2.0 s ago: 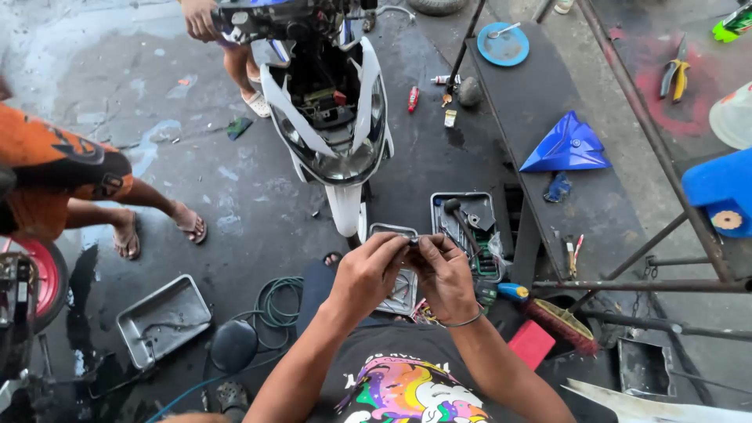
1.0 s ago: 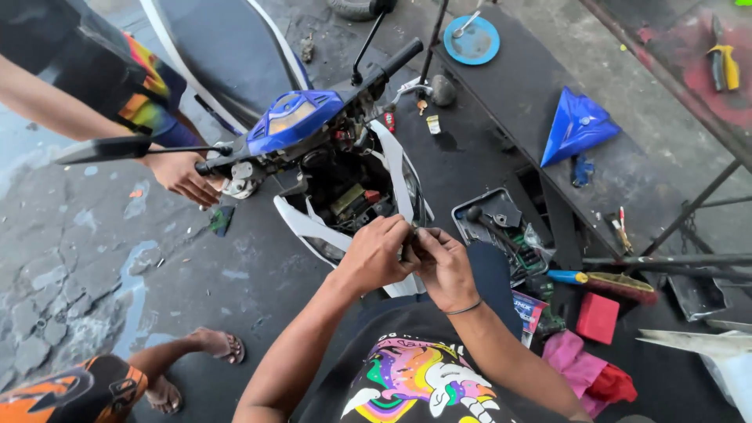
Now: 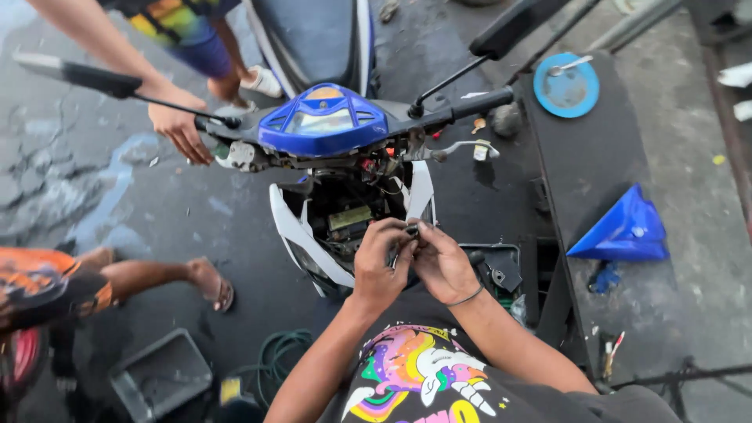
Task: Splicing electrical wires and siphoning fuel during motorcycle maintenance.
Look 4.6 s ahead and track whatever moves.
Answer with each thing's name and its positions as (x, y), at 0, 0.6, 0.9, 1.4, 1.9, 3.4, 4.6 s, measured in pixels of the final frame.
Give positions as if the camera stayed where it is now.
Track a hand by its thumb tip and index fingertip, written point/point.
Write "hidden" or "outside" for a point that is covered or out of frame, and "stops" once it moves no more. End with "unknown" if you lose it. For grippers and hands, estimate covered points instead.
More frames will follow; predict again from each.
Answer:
small dark wire connector: (412, 230) (401, 207) (400, 191) (399, 186) (395, 183) hidden (393, 183)
left hand: (410, 236)/(407, 232) (395, 207)/(398, 206) (405, 192)/(402, 192) (395, 187)/(395, 186) (399, 187)/(394, 184) (400, 186)/(393, 183) (407, 186)/(395, 182)
right hand: (421, 225)/(410, 220) (420, 188)/(415, 182) (410, 171)/(403, 172) (402, 178)/(400, 176) (406, 172)/(405, 173) (398, 181)/(391, 173) (407, 178)/(402, 173)

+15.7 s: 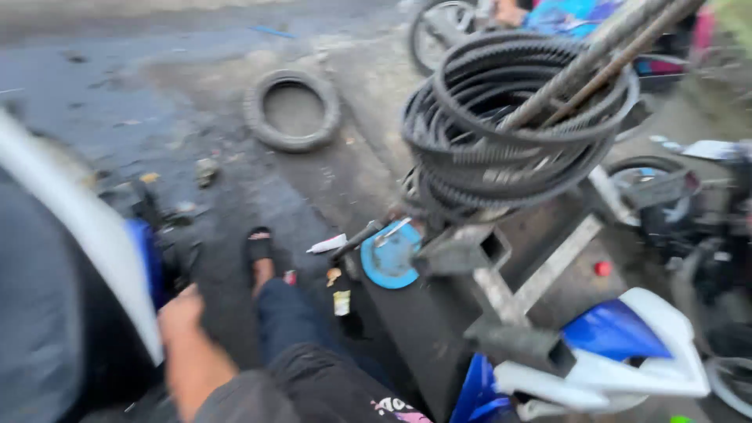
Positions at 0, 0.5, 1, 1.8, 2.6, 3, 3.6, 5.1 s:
clear plastic bottle: hidden (510, 40) (510, 40) (526, 51) (498, 27) (490, 40) (496, 51) (503, 53)
left hand: (195, 284)/(193, 299) (224, 112)/(225, 132) (353, 11)/(344, 25) outside outside outside outside outside

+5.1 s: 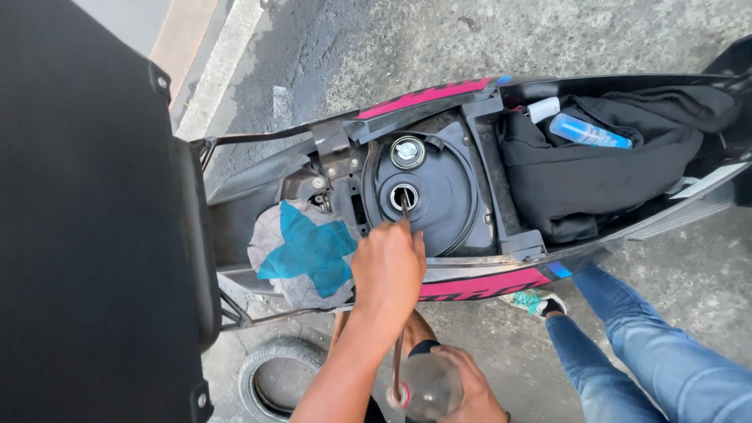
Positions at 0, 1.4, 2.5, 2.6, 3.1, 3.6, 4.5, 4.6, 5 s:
clear plastic bottle: (428, 385) (439, 364) (433, 353) (436, 352) (433, 358) (427, 362) (415, 361) (415, 356) (426, 357)
brown siphon hose: (401, 323) (385, 287) (377, 268) (374, 271) (348, 290) (351, 288) (342, 294) (340, 295) (356, 299)
left hand: (418, 235)/(405, 242) (430, 353)/(441, 356) (414, 338)/(428, 348) (412, 335)/(425, 344) (401, 333)/(409, 337) (400, 330)/(406, 339) (388, 338)/(411, 329) (387, 339)/(411, 328) (404, 344)/(420, 334)
right hand: (425, 407)/(434, 350) (423, 371)/(443, 337) (421, 369)/(446, 326) (424, 369)/(453, 326) outside/(476, 407) (415, 381)/(450, 356) (410, 390)/(425, 347) (413, 390)/(429, 348) (418, 375)/(443, 338)

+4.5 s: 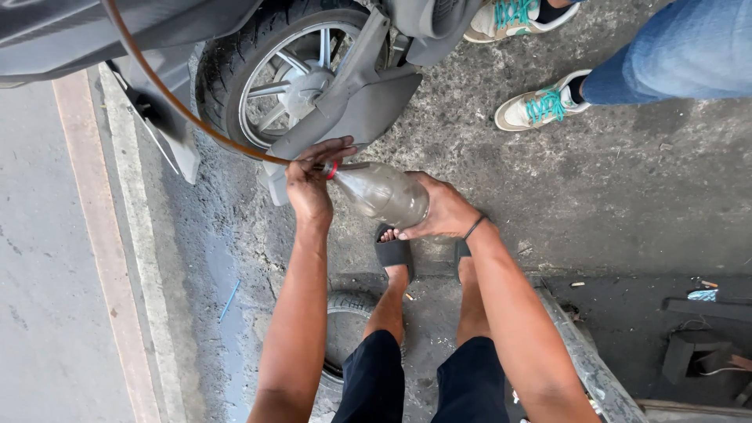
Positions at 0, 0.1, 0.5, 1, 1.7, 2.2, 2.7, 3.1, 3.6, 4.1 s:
clear plastic bottle: (382, 193) (388, 193) (394, 179) (415, 157) (402, 178) hidden hidden hidden hidden hidden
brown siphon hose: (179, 103) (172, 103) (190, 95) (143, 16) (263, 114) hidden hidden hidden hidden hidden
left hand: (312, 165)/(343, 143) (309, 165)/(341, 142) (330, 157)/(354, 139) (351, 141)/(348, 130) (349, 129)/(325, 120) (567, 337)/(599, 325) outside outside outside outside
right hand: (401, 239)/(399, 178) (405, 238)/(404, 176) (411, 221)/(416, 155) (456, 266)/(507, 232) outside outside outside outside outside outside

